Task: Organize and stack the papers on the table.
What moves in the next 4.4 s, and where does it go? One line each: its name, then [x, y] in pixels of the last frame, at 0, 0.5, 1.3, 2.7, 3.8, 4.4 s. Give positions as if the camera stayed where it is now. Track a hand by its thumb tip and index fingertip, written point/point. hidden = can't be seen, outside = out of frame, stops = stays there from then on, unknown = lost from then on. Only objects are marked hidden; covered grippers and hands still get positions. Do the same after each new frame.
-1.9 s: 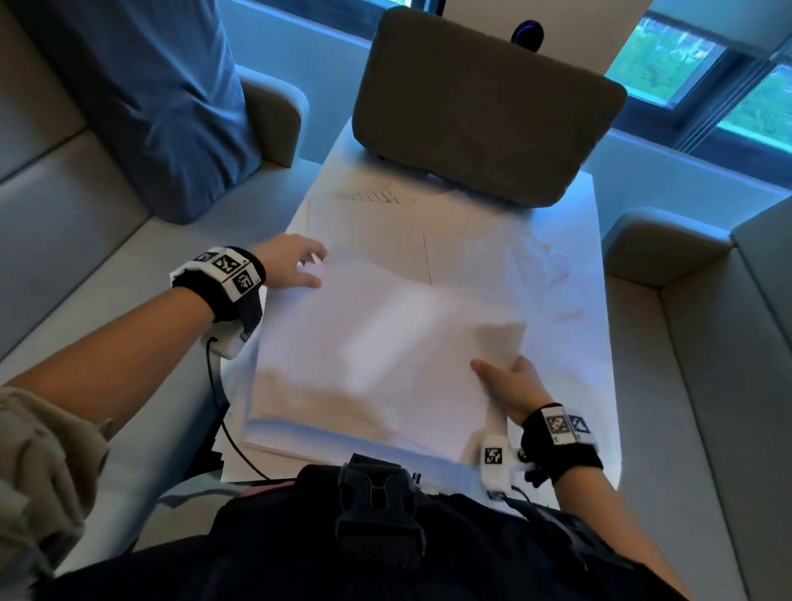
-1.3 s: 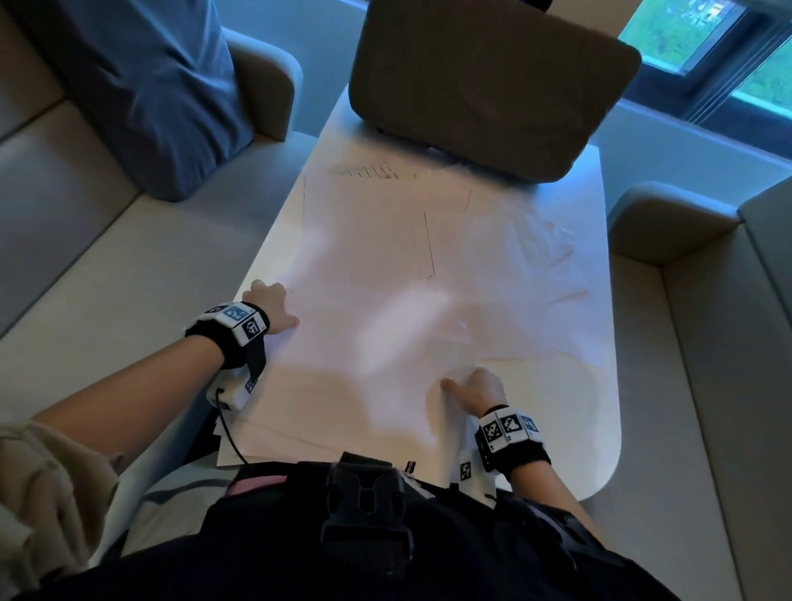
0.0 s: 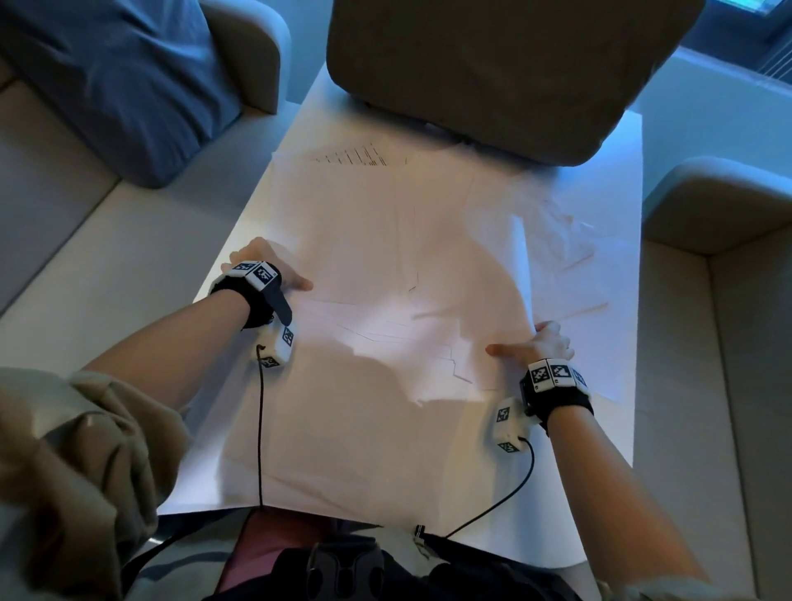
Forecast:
bundle of white paper sheets: [408, 242] [408, 234] [426, 168] [388, 237] [478, 142] [492, 169]
printed text pages: [346, 167] [356, 165] [309, 172] [309, 172] [309, 172] [349, 201]
left hand: [321, 284]/[271, 268] [279, 233]/[280, 234] [359, 189]/[361, 181] [346, 201]/[323, 201] [353, 180]/[344, 164] [359, 253]/[304, 222]
right hand: [489, 347]/[535, 332] [488, 348]/[541, 326] [433, 217]/[441, 220] [438, 282]/[445, 265] [509, 184]/[507, 185] [513, 209]/[515, 205]

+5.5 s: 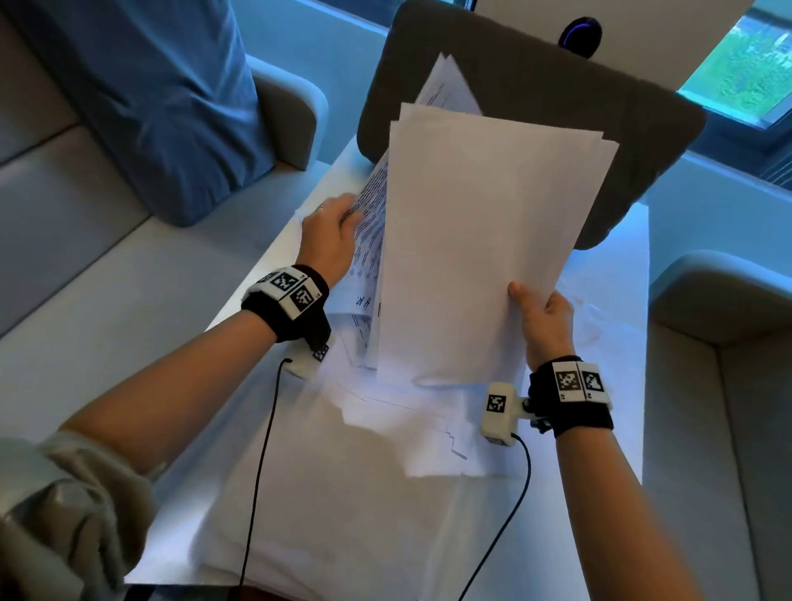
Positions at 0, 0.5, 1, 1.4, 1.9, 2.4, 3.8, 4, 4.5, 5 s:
bundle of white paper sheets: [476, 248] [458, 240] [381, 314] [397, 316] [336, 459] [313, 475] [313, 475] [313, 475] hidden hidden
blank white paper sheet: hidden hidden hidden hidden [398, 424] [398, 424] [506, 364] [536, 342] [331, 497] [305, 514]
left hand: [356, 213]/[356, 213] [359, 241]/[372, 230] [319, 291]/[314, 234] [299, 281]/[287, 254] [230, 409]/[239, 365] [227, 423]/[237, 389] [243, 472]/[257, 418] [246, 462]/[257, 417] [265, 374]/[248, 365] [235, 431]/[217, 413]
right hand: [517, 283]/[519, 279] [493, 276]/[495, 270] [464, 318]/[457, 298] [505, 387]/[582, 416] [455, 493]/[446, 495] [421, 516]/[423, 531] [534, 437]/[528, 435] [564, 423]/[579, 423] [420, 532]/[436, 490] [477, 443]/[487, 433]

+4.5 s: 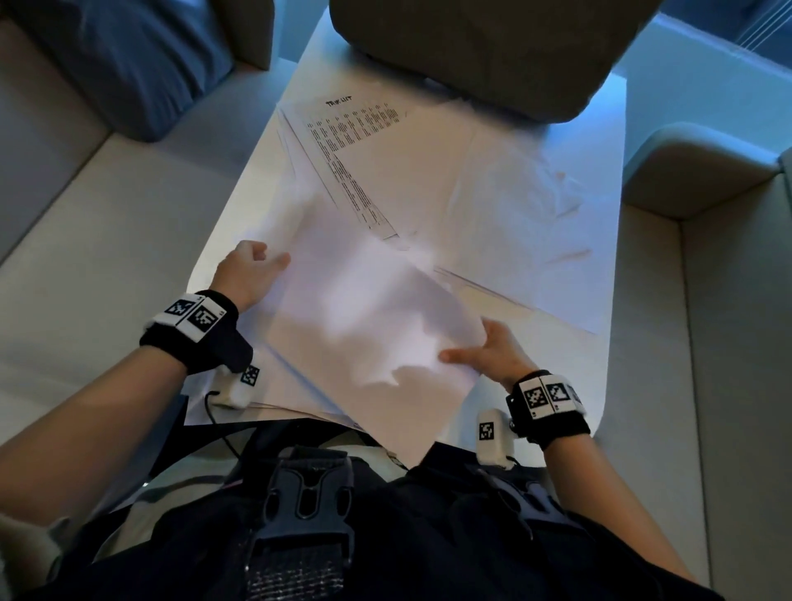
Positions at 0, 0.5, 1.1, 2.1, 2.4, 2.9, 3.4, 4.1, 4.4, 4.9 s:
blank white paper sheet: [369, 328] [346, 352] [346, 352] hidden hidden hidden hidden hidden hidden hidden
blank white paper sheet: [501, 217] [501, 217] [502, 210] [365, 293] [351, 340] [383, 347] [383, 347] [383, 347] hidden hidden
blank white paper sheet: hidden hidden hidden hidden [487, 216] [495, 215] [491, 198] [373, 252] [355, 297] [350, 337]
left hand: [288, 250]/[267, 249] [267, 307]/[247, 295] [267, 313]/[244, 283] [233, 248]/[239, 258] [267, 301]/[256, 282] [304, 327]/[296, 294] [305, 311]/[301, 290] [285, 176]/[295, 200] [271, 277]/[260, 250] [261, 346]/[250, 298]
right hand: [439, 358]/[449, 331] [478, 297]/[485, 291] [490, 274]/[486, 265] [456, 299]/[453, 281] [443, 361]/[444, 356] [512, 283]/[530, 297] [512, 274]/[512, 266] [452, 333]/[415, 304] [436, 366]/[410, 368] [421, 403]/[418, 378]

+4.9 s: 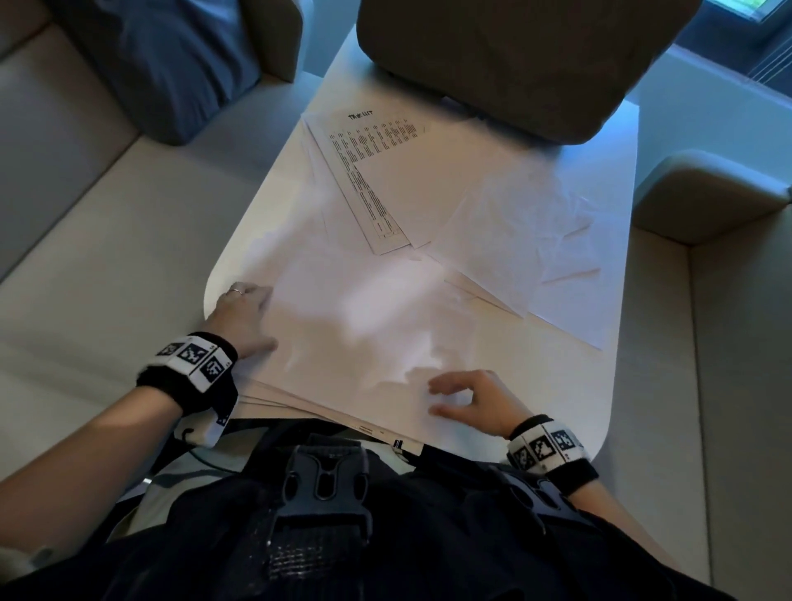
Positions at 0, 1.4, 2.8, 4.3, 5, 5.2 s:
blank white paper sheet: [495, 229] [499, 217] [401, 361] stops
printed table sheet: [572, 297] [572, 297] [572, 297] [597, 256] [386, 239] [379, 241]
left hand: [275, 346]/[266, 299] [286, 356]/[284, 314] [299, 309]/[288, 271] [338, 342]/[331, 298] [386, 194]/[399, 231] [373, 241]/[375, 244]
right hand: [428, 409]/[426, 385] [481, 291]/[486, 270] [453, 376]/[465, 371] [626, 294]/[629, 280] [471, 292]/[445, 262] [436, 304]/[429, 280]

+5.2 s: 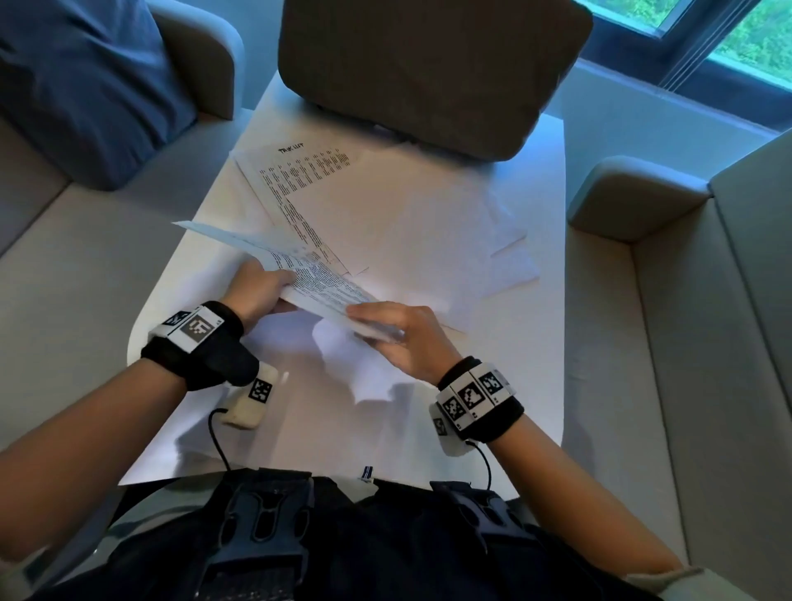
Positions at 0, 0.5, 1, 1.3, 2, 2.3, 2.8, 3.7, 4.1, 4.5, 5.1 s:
printed table sheet: [303, 275] [309, 288] [304, 294] [299, 297] [296, 337] [295, 355] hidden hidden hidden hidden hidden
blank white paper sheet: [433, 242] [433, 242] [433, 238] [447, 216] [296, 279] [285, 266] [300, 317] [205, 371] stops
left hand: [296, 276]/[299, 278] [291, 262]/[274, 267] [284, 279]/[288, 269] [280, 289]/[286, 266] [287, 253]/[295, 251] [266, 269]/[271, 256] [214, 265]/[194, 243] [191, 354]/[196, 329] [202, 365]/[204, 325] stops
right hand: [364, 333]/[354, 310] [453, 278]/[476, 269] [446, 296]/[466, 289] [481, 259]/[471, 248] [328, 332]/[305, 309] [361, 297]/[364, 304] [404, 337]/[421, 317] [372, 364]/[385, 354] [334, 284]/[332, 264] [302, 285]/[322, 269] [328, 254]/[326, 258]

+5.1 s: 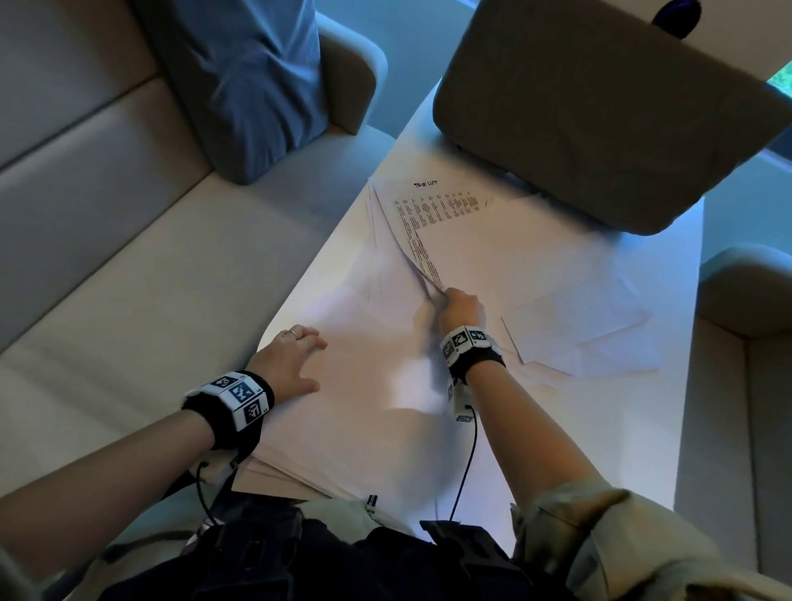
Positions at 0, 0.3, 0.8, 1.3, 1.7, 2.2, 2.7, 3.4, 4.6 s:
printed task list sheets: [439, 235] [457, 223] [435, 231] [376, 271] [410, 290] [416, 386] [397, 438] stops
fanned white paper sheets: hidden [441, 268] [441, 268] [441, 268] [441, 268] [441, 268] [441, 268] [441, 268] [474, 249]
left hand: [318, 384]/[325, 343] [325, 370]/[329, 337] [388, 313]/[387, 293] [364, 291]/[366, 288] [382, 307]/[378, 299] [323, 349]/[330, 317] [311, 382]/[314, 346] [372, 306]/[364, 283] [417, 259]/[402, 257]
right hand: [451, 301]/[445, 302] [503, 278]/[491, 268] [517, 274]/[509, 259] [456, 327]/[452, 315] [473, 349]/[474, 340] [498, 427]/[494, 413] [491, 452]/[517, 437] [471, 424]/[511, 398] [472, 423]/[510, 396]

